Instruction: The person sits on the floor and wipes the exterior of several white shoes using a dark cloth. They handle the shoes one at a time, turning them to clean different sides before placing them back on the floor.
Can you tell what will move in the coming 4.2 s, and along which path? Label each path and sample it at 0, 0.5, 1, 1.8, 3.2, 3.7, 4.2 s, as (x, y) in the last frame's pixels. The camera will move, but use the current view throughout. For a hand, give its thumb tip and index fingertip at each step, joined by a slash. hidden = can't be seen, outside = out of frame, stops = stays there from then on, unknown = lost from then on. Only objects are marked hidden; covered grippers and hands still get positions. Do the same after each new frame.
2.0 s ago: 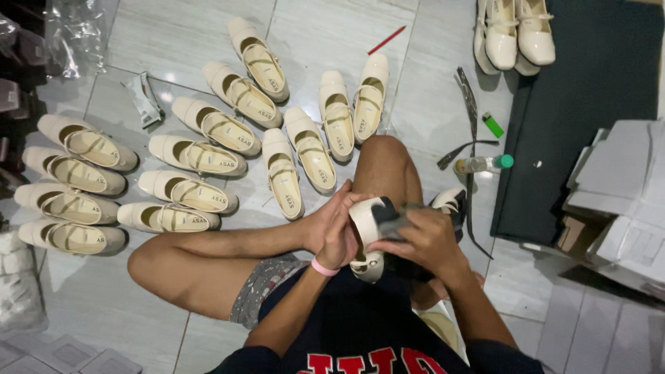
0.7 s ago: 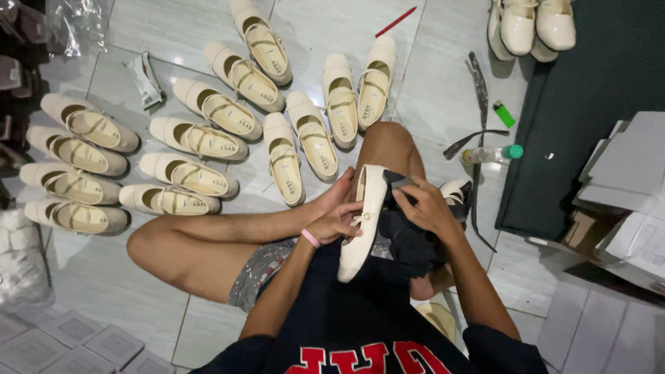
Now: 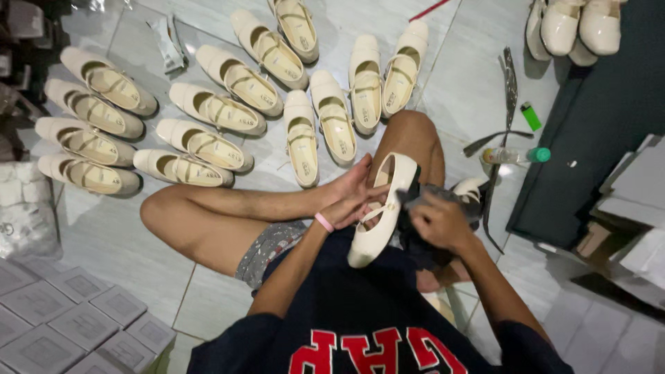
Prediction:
cream Mary Jane shoe: (382, 210) (384, 208) (390, 196) (458, 99) stops
cream Mary Jane shoe: (467, 194) (467, 194) (467, 194) (467, 194) (445, 222) (427, 208) (415, 188)
dark cloth: (436, 223) (438, 219) (435, 232) (546, 261) (497, 230) (492, 216) (485, 219)
small clear bottle with green cap: (515, 156) (515, 156) (515, 156) (515, 156) (598, 217) (565, 164) (539, 159)
left hand: (367, 161)/(397, 186) (367, 173)/(398, 183) (413, 211)/(414, 178) (490, 177)/(493, 170) (443, 266)/(447, 238) (397, 254)/(407, 246) (389, 244)/(402, 236)
right hand: (414, 217)/(415, 217) (395, 256)/(404, 255) (452, 237)/(441, 239) (663, 248)/(655, 253) (606, 211)/(583, 197) (607, 171)/(612, 196) (531, 184)/(537, 183)

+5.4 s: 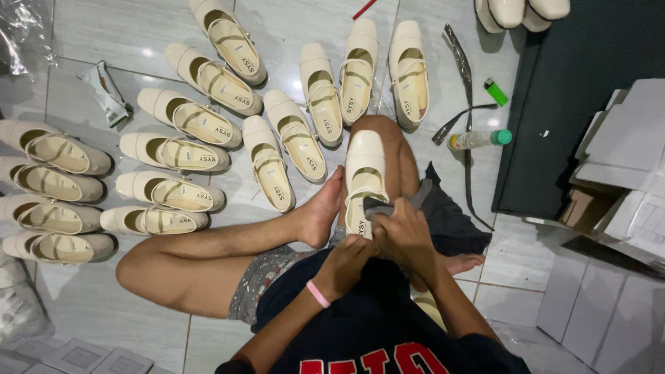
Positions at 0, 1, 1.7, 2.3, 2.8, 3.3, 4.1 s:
left hand: (366, 260)/(378, 249) (380, 251)/(378, 246) (381, 242)/(382, 231) (383, 244)/(384, 232) (380, 261)/(387, 234) (367, 261)/(376, 250) (371, 256)/(377, 244)
right hand: (376, 224)/(371, 214) (372, 214)/(372, 204) (389, 204)/(387, 191) (388, 210)/(383, 204) (398, 221)/(395, 210) (385, 244)/(387, 237) (390, 253)/(392, 246)

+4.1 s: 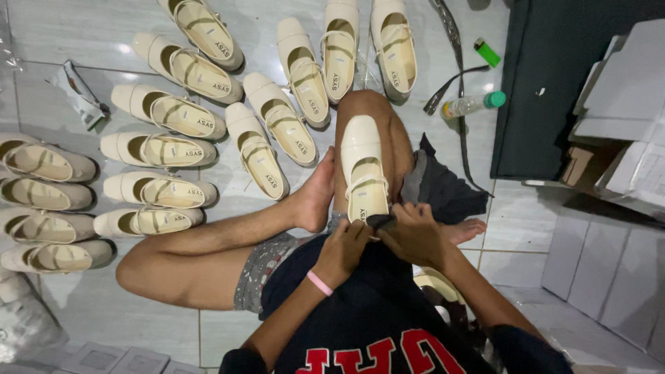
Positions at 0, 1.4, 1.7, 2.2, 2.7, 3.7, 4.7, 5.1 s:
cream Mary Jane shoe: (365, 172) (351, 181) (336, 178) (333, 187) (327, 185) (325, 186) (343, 203) (343, 200)
dark cloth: (436, 191) (449, 195) (440, 184) (443, 179) (441, 171) (449, 173) (436, 188) (433, 188)
small clear bottle with green cap: (473, 105) (473, 105) (473, 105) (473, 105) (463, 114) (515, 129) (467, 110) (467, 110)
left hand: (365, 242)/(370, 229) (357, 244)/(369, 232) (372, 203)/(353, 175) (313, 206)/(319, 153) (277, 204)/(327, 167) (349, 262)/(348, 198) (322, 157)/(356, 189) (325, 155)/(360, 185)
right hand: (383, 237)/(385, 230) (424, 197)/(424, 196) (450, 163)/(434, 172) (463, 106)/(492, 104) (473, 96)/(496, 101) (535, 121)/(520, 105) (374, 190)/(376, 185) (368, 189)/(370, 184)

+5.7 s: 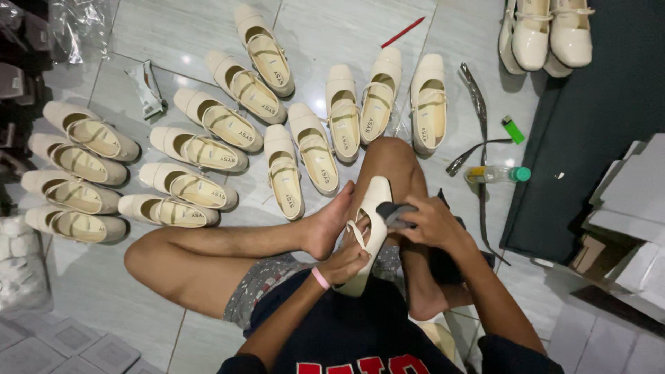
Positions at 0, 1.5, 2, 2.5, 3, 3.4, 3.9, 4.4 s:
cream Mary Jane shoe: (366, 234) (366, 234) (362, 235) (360, 233) (361, 237) (365, 233) (360, 242) (347, 246)
dark cloth: (436, 241) (441, 241) (446, 237) (443, 236) (444, 249) (439, 248) (441, 256) (428, 266)
left hand: (351, 182)/(385, 215) (354, 182)/(382, 217) (352, 181)/(377, 217) (346, 185)/(373, 216) (351, 188)/(369, 226) (342, 254)/(373, 247) (331, 267)/(362, 261) (298, 273)/(354, 253)
right hand: (396, 227)/(397, 214) (398, 226)/(400, 217) (395, 213)/(399, 208) (387, 208)/(391, 202) (383, 264)/(383, 258) (373, 261)/(377, 252) (378, 292)/(373, 285) (372, 320)/(385, 297)

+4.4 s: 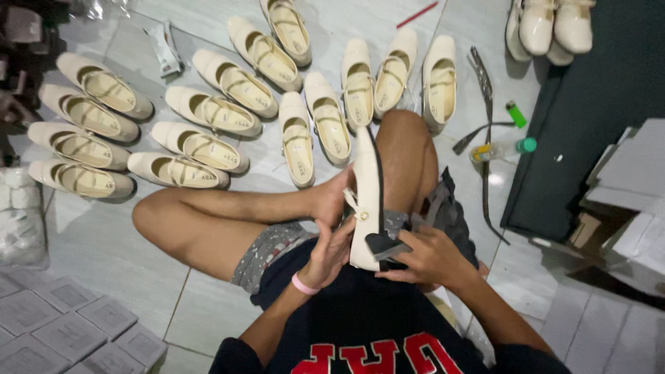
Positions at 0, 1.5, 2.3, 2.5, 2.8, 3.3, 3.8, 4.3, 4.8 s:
cream Mary Jane shoe: (366, 199) (369, 175) (374, 182) (373, 182) (366, 183) (367, 181) (381, 177) (398, 208) (403, 208)
dark cloth: (442, 223) (439, 214) (441, 219) (443, 218) (446, 213) (443, 210) (450, 221) (450, 212) (456, 216)
left hand: (318, 219)/(370, 211) (364, 197)/(371, 181) (357, 196)/(379, 188) (360, 194)/(377, 186) (367, 201)/(376, 190) (361, 195)/(374, 184) (424, 221)/(421, 197) (366, 178)/(403, 185) (359, 223)/(405, 207)
right hand: (384, 274)/(399, 253) (383, 221)/(394, 217) (413, 257)/(417, 256) (405, 252)/(414, 248) (388, 231)/(403, 224) (387, 221)/(399, 200) (418, 210)/(433, 207) (409, 231)/(426, 227) (424, 249)/(437, 236)

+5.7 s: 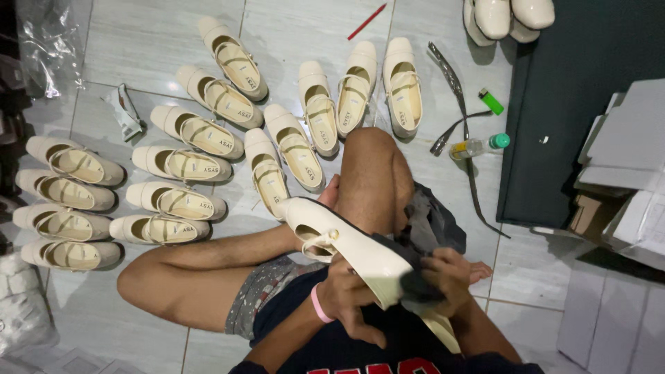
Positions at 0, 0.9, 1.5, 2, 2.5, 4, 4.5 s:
cream Mary Jane shoe: (348, 249) (358, 248) (339, 250) (337, 244) (348, 232) (362, 232) (358, 227)
dark cloth: (428, 239) (433, 235) (422, 234) (421, 240) (429, 244) (451, 217) (453, 207)
small clear bottle with green cap: (479, 146) (479, 146) (479, 146) (479, 146) (479, 146) (486, 156) (528, 162)
left hand: (384, 341)/(395, 288) (391, 333)/(395, 281) (383, 307)/(382, 285) (379, 307)/(382, 289) (385, 319)/(382, 286) (380, 256)/(372, 199) (372, 250)/(366, 195)
right hand: (412, 296)/(423, 268) (416, 289)/(421, 269) (402, 274)/(415, 272) (393, 292)/(404, 276) (398, 272)/(403, 267) (495, 148)/(526, 157) (548, 165)/(529, 146)

